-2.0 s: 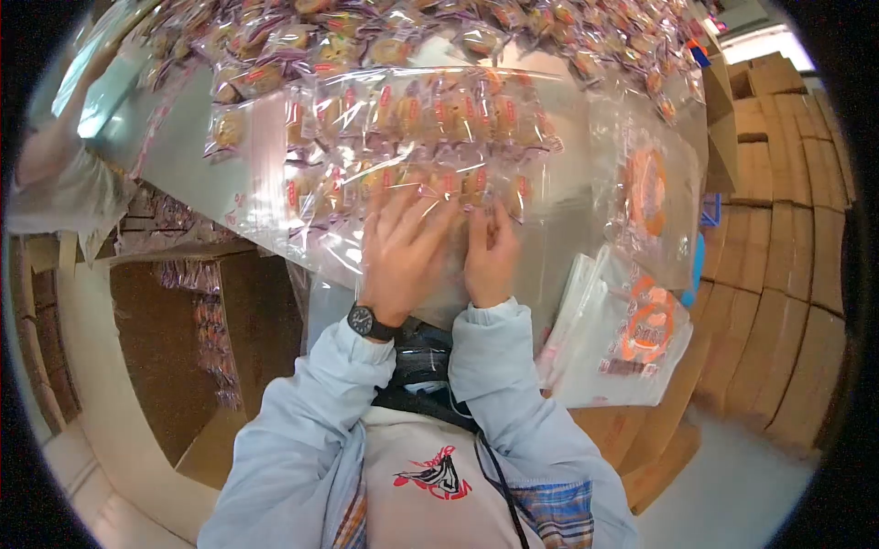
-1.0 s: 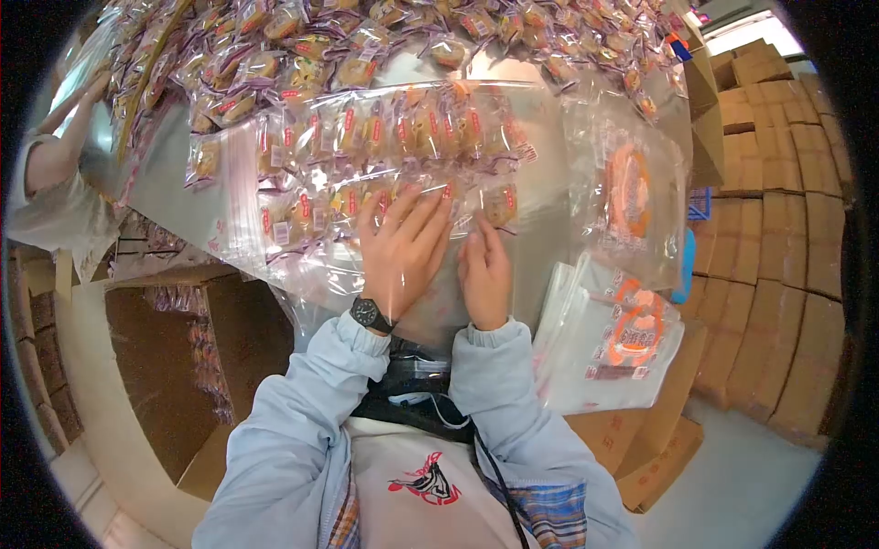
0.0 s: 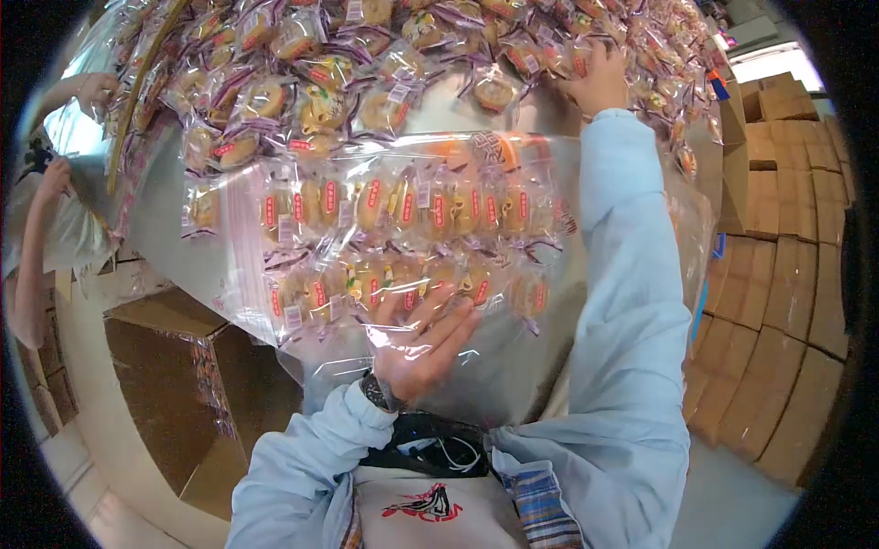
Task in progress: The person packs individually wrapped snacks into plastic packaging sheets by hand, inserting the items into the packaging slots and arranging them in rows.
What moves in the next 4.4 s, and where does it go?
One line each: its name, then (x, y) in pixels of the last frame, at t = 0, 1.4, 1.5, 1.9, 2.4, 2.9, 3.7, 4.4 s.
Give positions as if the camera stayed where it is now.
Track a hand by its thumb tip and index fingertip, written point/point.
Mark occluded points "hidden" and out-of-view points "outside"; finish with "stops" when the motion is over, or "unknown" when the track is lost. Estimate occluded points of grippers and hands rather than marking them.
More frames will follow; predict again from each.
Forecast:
clear plastic packaging bag: (426, 274) (417, 291) (415, 294) (412, 320) (402, 316) (407, 313) (416, 327) (408, 327)
purple-edged wrapped pastry: (582, 59) (649, 248) (613, 290) (594, 308) (568, 310) (582, 323) (430, 464) (431, 386)
left hand: (452, 340)/(472, 319) (460, 336)/(470, 309) (459, 331)/(469, 302) (450, 342)/(459, 313) (470, 332)/(472, 302) (472, 328)/(474, 314) (429, 369)/(443, 339) (376, 356)/(391, 323)
right hand: (556, 80)/(590, 34) (630, 252)/(669, 221) (592, 301)/(612, 264) (571, 315)/(613, 282) (546, 320)/(579, 293) (553, 327)/(592, 305) (433, 486)/(426, 427) (416, 407)/(447, 354)

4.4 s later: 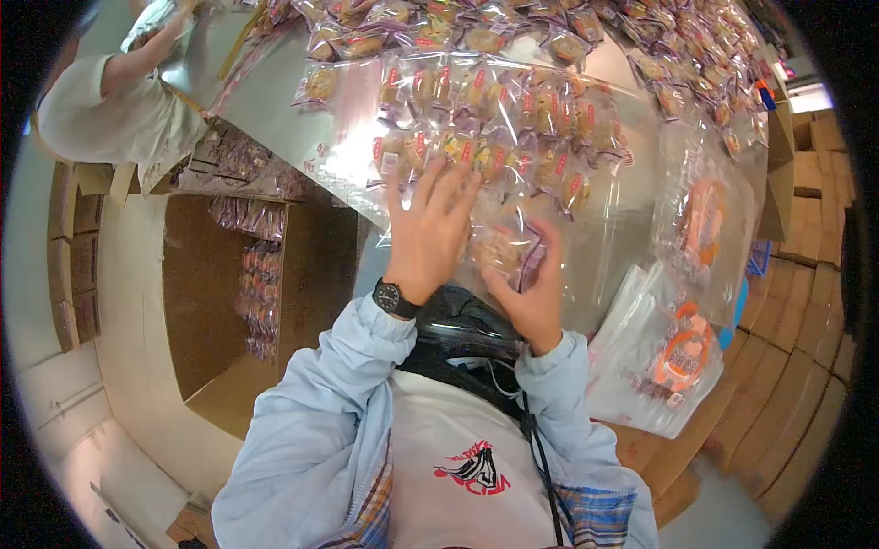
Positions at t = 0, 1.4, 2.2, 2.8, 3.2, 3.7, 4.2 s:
purple-edged wrapped pastry: (505, 251) (510, 240) (513, 237) (543, 190) (547, 187) hidden hidden
purple-edged wrapped pastry: (574, 189) (574, 189) (574, 189) (574, 189) (574, 189) (586, 225) (591, 193)
left hand: (457, 216)/(482, 174) (474, 192)/(488, 165) (494, 190)/(535, 168) (512, 192)/(533, 150) (536, 222)/(548, 152) (525, 207)/(540, 161) (529, 204)/(534, 158)
right hand: (487, 272)/(523, 221) (488, 259)/(509, 201) (495, 256)/(536, 191) (523, 210)/(569, 171) (526, 221)/(586, 182) (542, 235)/(604, 203) (561, 197)/(602, 176)

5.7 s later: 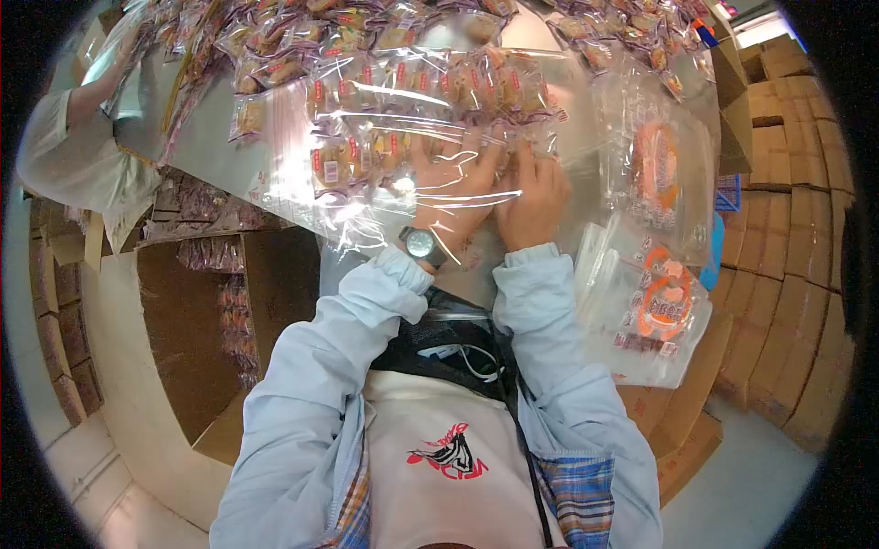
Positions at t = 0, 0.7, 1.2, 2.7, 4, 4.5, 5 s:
clear plastic packaging bag: (439, 167) (440, 171) (444, 163) (428, 178) (423, 175) (441, 173) (451, 167)
left hand: (496, 180)/(499, 138) (469, 177)/(491, 138) (476, 154)/(489, 125) (489, 233)/(500, 193) (394, 248)/(385, 208) (383, 202)/(371, 175) (415, 192)/(397, 151)
right hand: (511, 177)/(518, 137) (503, 180)/(509, 140) (494, 193)/(513, 148) (539, 276)/(556, 259) (391, 162)/(400, 117) (386, 157)/(401, 122) (404, 168)/(403, 120)

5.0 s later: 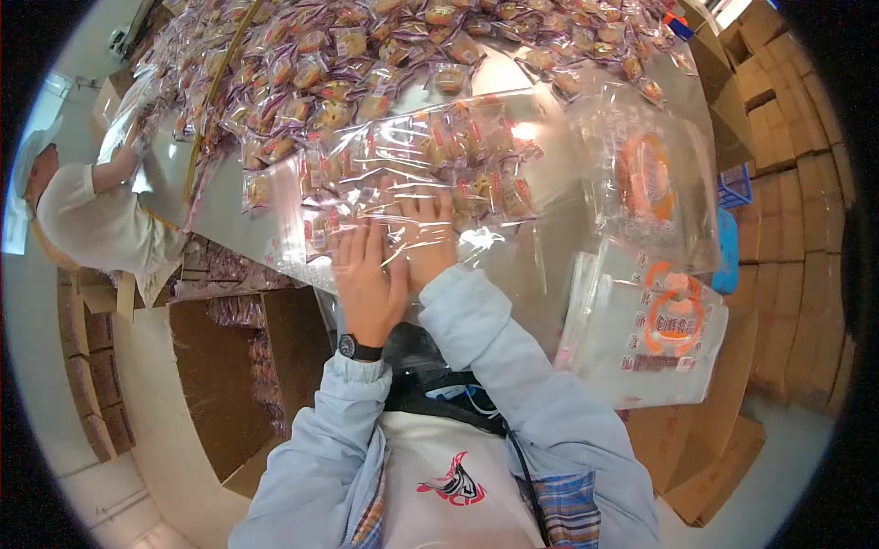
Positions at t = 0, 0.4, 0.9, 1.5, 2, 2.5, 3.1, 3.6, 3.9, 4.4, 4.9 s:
clear plastic packaging bag: (429, 222) (416, 233) (407, 231) (410, 232) (419, 222) (413, 230) (408, 231) (409, 250) (401, 249) (402, 262) (395, 252)
wrapped pastry with yellow label: hidden hidden hidden hidden hidden hidden (596, 74) (452, 353) (466, 311) (462, 281) (475, 261)
left hand: (396, 249)/(378, 214) (381, 277)/(363, 239) (400, 273)/(391, 242) (424, 244)/(422, 221) (428, 232)/(425, 212) (421, 233)/(408, 205) (421, 237)/(411, 208) (423, 266)/(408, 212) (416, 259)/(407, 211) (414, 259)/(408, 217) (412, 258)/(406, 221)
right hand: (389, 228)/(381, 185) (385, 244)/(392, 203) (422, 265)/(423, 222) (436, 272)/(434, 226) (461, 370)/(438, 325) (550, 93)/(565, 66) (574, 75)/(585, 62) (455, 399)/(455, 322) (456, 337)/(481, 287) (457, 303)/(464, 256) (473, 264)/(493, 235)

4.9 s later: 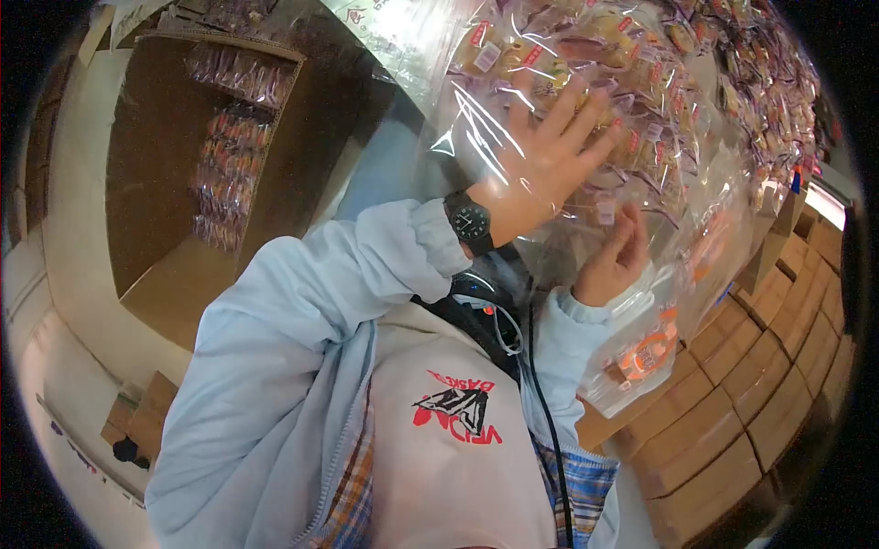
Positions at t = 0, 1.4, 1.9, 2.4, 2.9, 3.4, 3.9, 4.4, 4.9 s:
clear plastic packaging bag: (563, 144) (562, 133) (566, 125) (570, 129) (568, 114) (569, 111) (575, 122) (562, 130) (562, 130)
wrapped pastry with yellow label: (602, 209) (618, 181) (635, 136) hidden hidden hidden hidden hidden hidden
left hand: (576, 168)/(611, 133) (581, 141)/(599, 120) (591, 129)/(607, 111) (596, 152)/(622, 107) (618, 146)/(636, 126) (620, 142)/(642, 116) (604, 213)/(634, 186) (529, 173)/(544, 124) (521, 171)/(529, 126)
right hand: (604, 213)/(634, 203) (596, 152)/(627, 163) (611, 143)/(631, 119) (629, 174)/(672, 165) (630, 149)/(671, 145) (631, 145)/(664, 142) (610, 285)/(623, 287) (737, 71)/(776, 70) outside

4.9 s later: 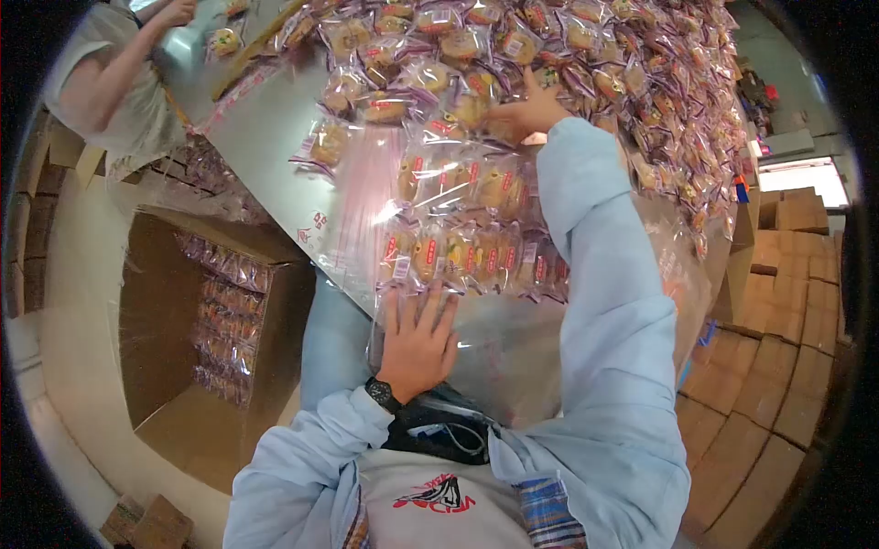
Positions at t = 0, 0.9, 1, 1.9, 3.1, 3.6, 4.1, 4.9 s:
purple-edged wrapped pastries: hidden (603, 84) (594, 92) (655, 287) (636, 336) (638, 329) (637, 327) (632, 323)
left hand: (450, 338)/(449, 301) (450, 338)/(449, 302) (449, 338)/(449, 302) (467, 545)/(488, 522) outside outside/(490, 545) outside (490, 536)/(496, 541)
right hand: (484, 121)/(522, 72) (587, 98)/(618, 68) (558, 101)/(600, 74) (664, 273)/(692, 263) (637, 313)/(667, 312) (628, 324)/(658, 315) (624, 321)/(655, 319) (613, 319)/(652, 315)

